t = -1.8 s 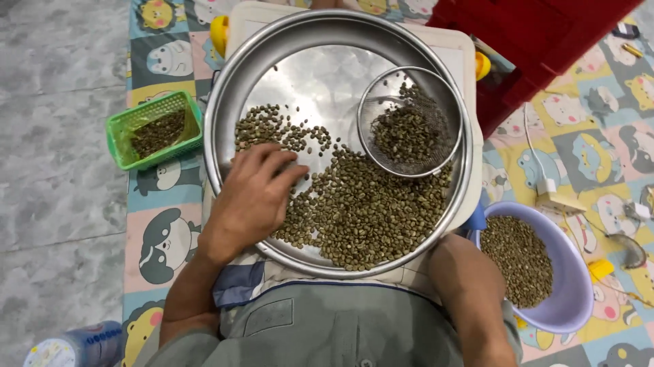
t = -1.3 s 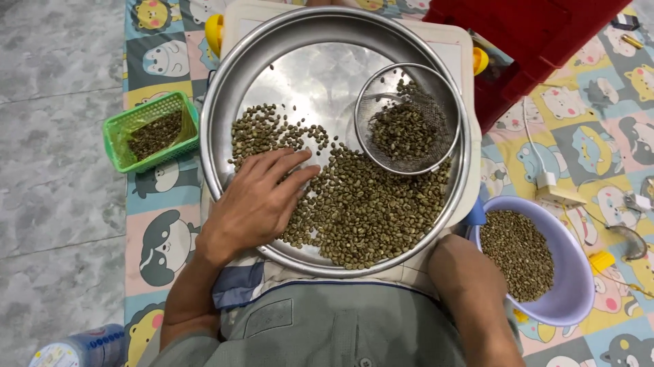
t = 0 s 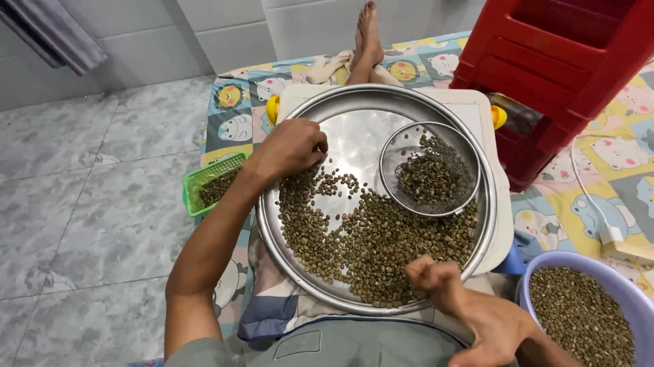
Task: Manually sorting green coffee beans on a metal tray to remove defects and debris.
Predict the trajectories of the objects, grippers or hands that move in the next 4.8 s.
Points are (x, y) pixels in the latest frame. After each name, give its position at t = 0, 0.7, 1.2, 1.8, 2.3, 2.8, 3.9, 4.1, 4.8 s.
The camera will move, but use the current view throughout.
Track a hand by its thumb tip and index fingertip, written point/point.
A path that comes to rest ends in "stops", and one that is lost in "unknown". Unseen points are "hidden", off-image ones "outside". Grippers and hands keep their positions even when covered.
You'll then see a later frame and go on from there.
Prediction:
left hand: (320, 157)/(322, 152) (325, 156)/(326, 157) (323, 165)/(327, 165) (328, 169)/(327, 170) (414, 142)/(400, 147) (308, 185)/(309, 183) (300, 194)/(298, 193) (343, 153)/(342, 146) (303, 184)/(310, 184)
right hand: (427, 327)/(425, 293) (449, 283)/(459, 301) (443, 276)/(454, 298) (442, 276)/(454, 297) (443, 279)/(454, 301) (440, 273)/(450, 295) (416, 258)/(425, 265) (421, 258)/(428, 265) (423, 253)/(430, 260)

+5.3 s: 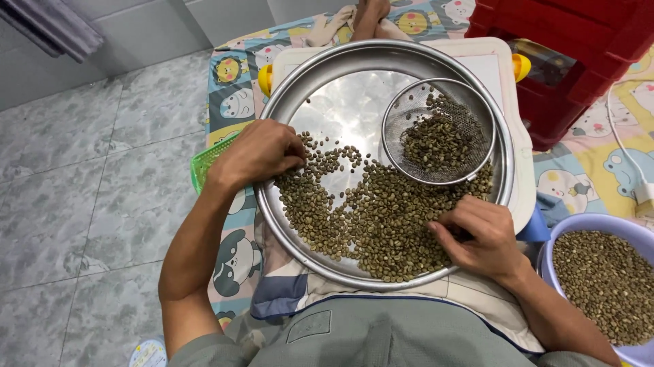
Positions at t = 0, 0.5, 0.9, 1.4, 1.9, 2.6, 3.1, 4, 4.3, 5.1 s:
left hand: (297, 163)/(304, 161) (304, 168)/(301, 166) (306, 150)/(301, 151) (388, 110)/(385, 113) (304, 141)/(309, 138) (383, 100)/(385, 103) (302, 141)/(308, 138) (318, 114)/(315, 114) (302, 140)/(305, 138) (398, 111)/(394, 113)

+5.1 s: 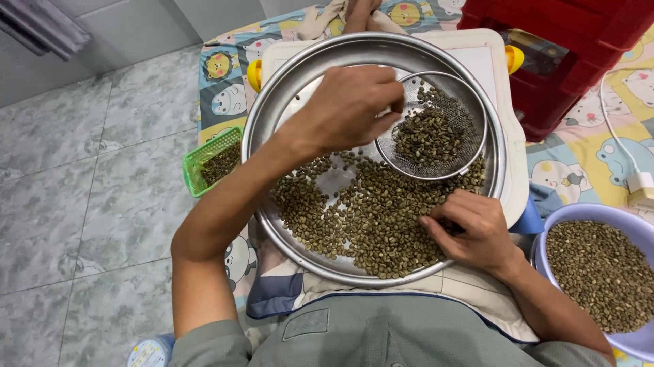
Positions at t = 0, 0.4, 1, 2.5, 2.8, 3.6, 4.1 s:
left hand: (390, 105)/(385, 107) (350, 122)/(346, 124) (344, 138)/(343, 138) (361, 180)/(359, 177) (363, 179)/(364, 181) (391, 144)/(393, 145) (324, 202)/(326, 202)
right hand: (425, 218)/(433, 225) (424, 218)/(431, 221) (423, 217)/(431, 222) (406, 239)/(393, 217) stops

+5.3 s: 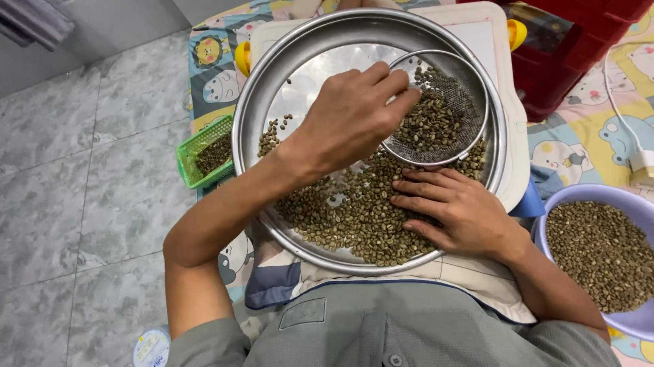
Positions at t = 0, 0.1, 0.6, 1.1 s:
small heap of green coffee beans: (309, 209) (309, 209) (310, 211) (310, 195)
left hand: (397, 100)/(401, 99) (389, 118)/(386, 120) (330, 186)/(324, 181) (308, 159)/(312, 155)

